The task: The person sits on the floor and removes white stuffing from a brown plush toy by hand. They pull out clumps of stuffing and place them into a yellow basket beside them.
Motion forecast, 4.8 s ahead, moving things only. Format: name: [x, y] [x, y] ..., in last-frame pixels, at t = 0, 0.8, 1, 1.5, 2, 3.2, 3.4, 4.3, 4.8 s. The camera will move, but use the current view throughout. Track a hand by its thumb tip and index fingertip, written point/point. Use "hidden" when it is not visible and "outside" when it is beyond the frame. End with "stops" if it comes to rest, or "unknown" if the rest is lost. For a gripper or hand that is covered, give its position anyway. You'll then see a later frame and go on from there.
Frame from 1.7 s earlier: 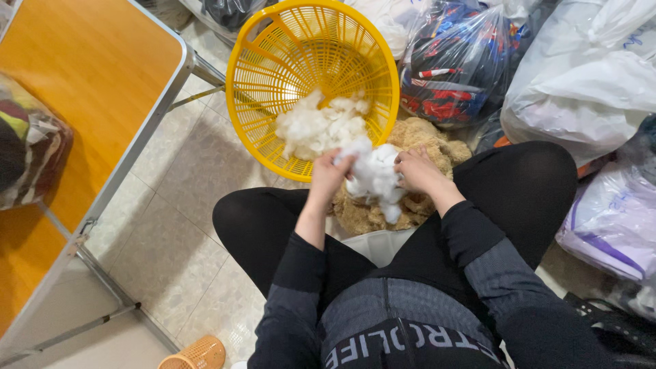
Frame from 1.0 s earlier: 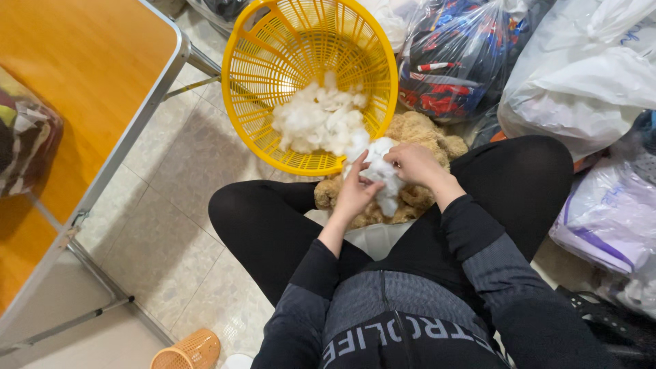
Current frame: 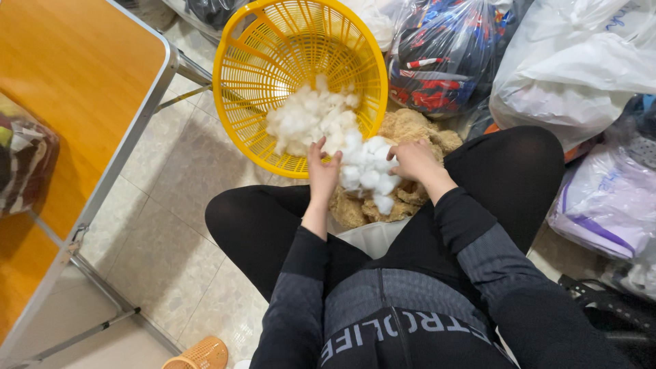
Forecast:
left hand: [340, 152]/[320, 135] [366, 165]/[367, 159] [344, 147]/[346, 148] [371, 188]/[358, 161] [360, 171]/[361, 163] [356, 172]/[360, 165] [346, 156]/[343, 156] [358, 175]/[364, 169] [355, 165]/[343, 149]
right hand: [391, 174]/[391, 159] [383, 174]/[382, 162] [386, 176]/[386, 169] [388, 176]/[386, 170] [385, 179]/[379, 166] [396, 155]/[385, 150] [398, 164]/[387, 150] [393, 176]/[379, 153] [385, 168]/[379, 151]

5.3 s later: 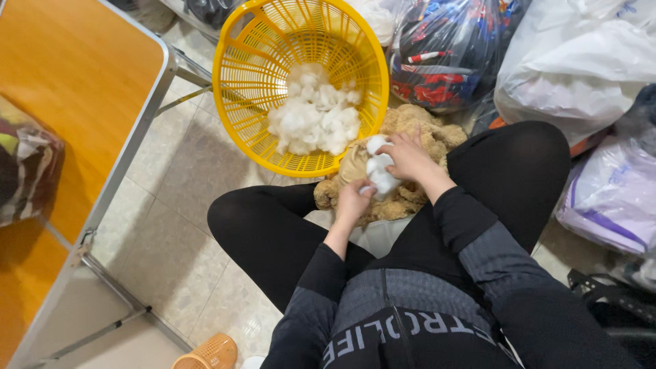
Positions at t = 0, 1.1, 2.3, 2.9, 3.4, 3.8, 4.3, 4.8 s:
white fluffy stuffing: [379, 168] [380, 169] [382, 154] [376, 168] [380, 167] [386, 176] stops
left hand: [374, 190]/[372, 186] [368, 185]/[375, 174] [381, 172]/[386, 148] [359, 170]/[358, 161] [373, 169]/[368, 142] [378, 168]/[378, 160] [340, 149]/[330, 142] [386, 197]/[367, 164]
right hand: [389, 170]/[378, 155] [394, 167]/[387, 157] [402, 168]/[401, 159] [392, 178]/[388, 148] [393, 170]/[389, 157] [397, 175]/[394, 154] [392, 175]/[391, 166] [394, 178]/[389, 161]

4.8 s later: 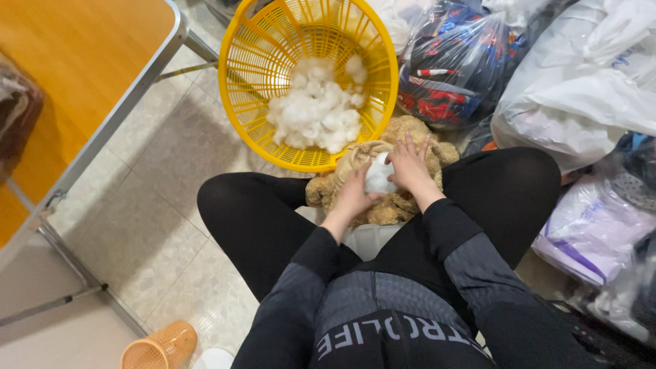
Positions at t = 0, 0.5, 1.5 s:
left hand: [382, 197]/[368, 163] [371, 185]/[373, 182] [381, 186]/[372, 174]

